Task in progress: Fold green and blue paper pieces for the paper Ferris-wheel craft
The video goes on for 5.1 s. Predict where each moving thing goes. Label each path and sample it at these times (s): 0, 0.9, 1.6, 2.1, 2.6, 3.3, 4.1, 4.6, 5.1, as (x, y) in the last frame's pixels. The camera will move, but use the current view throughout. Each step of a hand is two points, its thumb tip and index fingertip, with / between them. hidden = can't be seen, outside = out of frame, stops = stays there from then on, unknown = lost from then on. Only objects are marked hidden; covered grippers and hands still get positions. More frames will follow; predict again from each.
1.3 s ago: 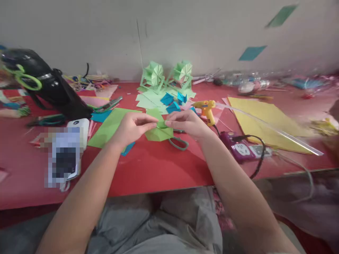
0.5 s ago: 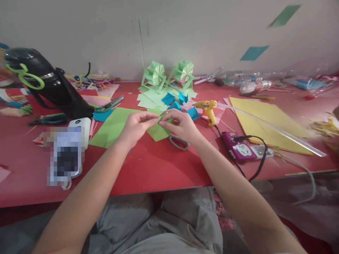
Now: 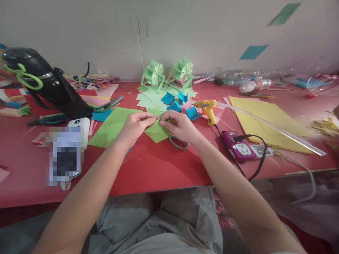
folded lime-green paper piece: (157, 128) (158, 128) (158, 127) (157, 128) (158, 124) (159, 125) (156, 121) stops
left hand: (158, 118)/(158, 118) (160, 123)/(158, 116) (158, 120)/(158, 115) (160, 119)/(158, 116) (156, 116)/(155, 113) (154, 118)/(154, 115) (148, 115)/(149, 112) stops
right hand: (160, 122)/(162, 124) (160, 121)/(159, 123) (162, 120)/(160, 122) (159, 121)/(161, 122) (164, 114)/(166, 106) (166, 111)/(166, 117) (164, 113)/(166, 119) (165, 113)/(167, 119) (165, 111)/(168, 119)

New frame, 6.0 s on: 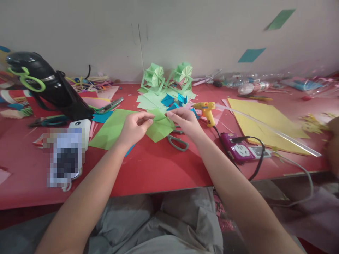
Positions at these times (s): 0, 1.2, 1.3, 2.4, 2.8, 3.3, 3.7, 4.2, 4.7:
folded lime-green paper piece: (159, 126) (158, 129) (158, 129) (158, 130) (156, 131) stops
left hand: (155, 120)/(155, 118) (156, 123)/(155, 121) (156, 123)/(155, 122) (156, 124)/(156, 119) (154, 123)/(155, 120) (154, 124)/(157, 121) (153, 123)/(156, 121) (155, 122)/(157, 126) (161, 126)/(156, 123)
right hand: (166, 112)/(165, 117) (160, 128)/(169, 121) (160, 128)/(169, 121) (159, 125)/(167, 124) (159, 125)/(168, 126) (159, 124)/(171, 127) (158, 127)/(169, 123) (157, 128)/(164, 119) (158, 126)/(165, 118)

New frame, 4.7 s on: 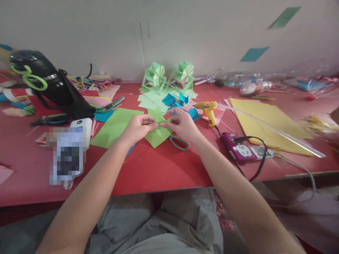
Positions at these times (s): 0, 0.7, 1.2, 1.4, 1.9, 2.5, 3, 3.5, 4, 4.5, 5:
left hand: (163, 125)/(157, 122) (157, 120)/(156, 120) (161, 121)/(158, 120) (159, 120)/(157, 120) (158, 122)/(157, 122) (158, 125)/(159, 119) (157, 125)/(157, 121) (156, 124)/(154, 119) (161, 122)/(157, 120) stops
right hand: (159, 126)/(167, 117) (161, 123)/(168, 117) (161, 124)/(167, 117) (161, 122)/(168, 116) (162, 121)/(171, 116) (164, 120)/(171, 117) (163, 119)/(170, 118) (161, 122)/(168, 118) stops

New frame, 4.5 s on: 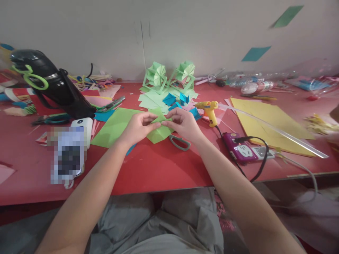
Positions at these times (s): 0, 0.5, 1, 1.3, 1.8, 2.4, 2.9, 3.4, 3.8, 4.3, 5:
folded lime-green paper piece: (158, 129) (158, 131) (159, 128) (159, 127) (159, 127) (157, 126) (156, 122) stops
left hand: (163, 124)/(159, 119) (163, 124)/(158, 120) (160, 123)/(155, 119) (160, 123)/(155, 119) (161, 123)/(156, 120) (161, 120)/(155, 116) (156, 115)/(150, 113) (158, 120)/(157, 117) (161, 118)/(156, 116) (160, 119)/(155, 115) (156, 117)/(149, 115)
right hand: (161, 123)/(168, 119) (160, 124)/(167, 120) (164, 120)/(167, 119) (165, 115)/(168, 123) (168, 115)/(170, 122) (166, 114)/(170, 122) (166, 115)/(169, 122) (167, 117)/(170, 123) (164, 117)/(167, 123) (164, 117)/(168, 126) (166, 116)/(169, 125)

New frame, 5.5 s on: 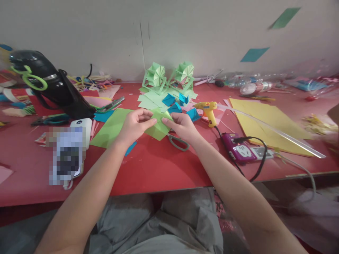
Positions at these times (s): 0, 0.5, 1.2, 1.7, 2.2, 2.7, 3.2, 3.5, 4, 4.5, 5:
folded lime-green paper piece: (159, 126) (159, 125) (161, 115) (163, 117) (162, 134) (157, 127) stops
left hand: (160, 120)/(154, 117) (161, 120)/(157, 116) (155, 117)/(156, 116) (158, 125)/(156, 116) (160, 123)/(157, 120) (153, 115)/(150, 117) (157, 116)/(153, 118) (159, 118)/(155, 120) (159, 116)/(155, 119) (157, 114)/(153, 117) (155, 112)/(152, 116)
right hand: (161, 119)/(167, 125) (160, 119)/(166, 125) (169, 109)/(169, 112) (165, 117)/(164, 114) (162, 120)/(161, 120) (161, 122)/(164, 116) (163, 119)/(165, 123) (161, 120)/(164, 126) (161, 120)/(164, 125) (158, 124)/(168, 131) (159, 122)/(167, 129)

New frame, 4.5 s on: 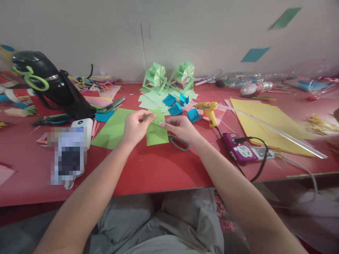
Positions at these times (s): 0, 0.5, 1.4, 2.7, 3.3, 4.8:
left hand: (158, 115)/(154, 117) (155, 112)/(153, 117) (156, 115)/(153, 118) (156, 113)/(152, 114) (152, 108)/(152, 113) (160, 119)/(156, 116)

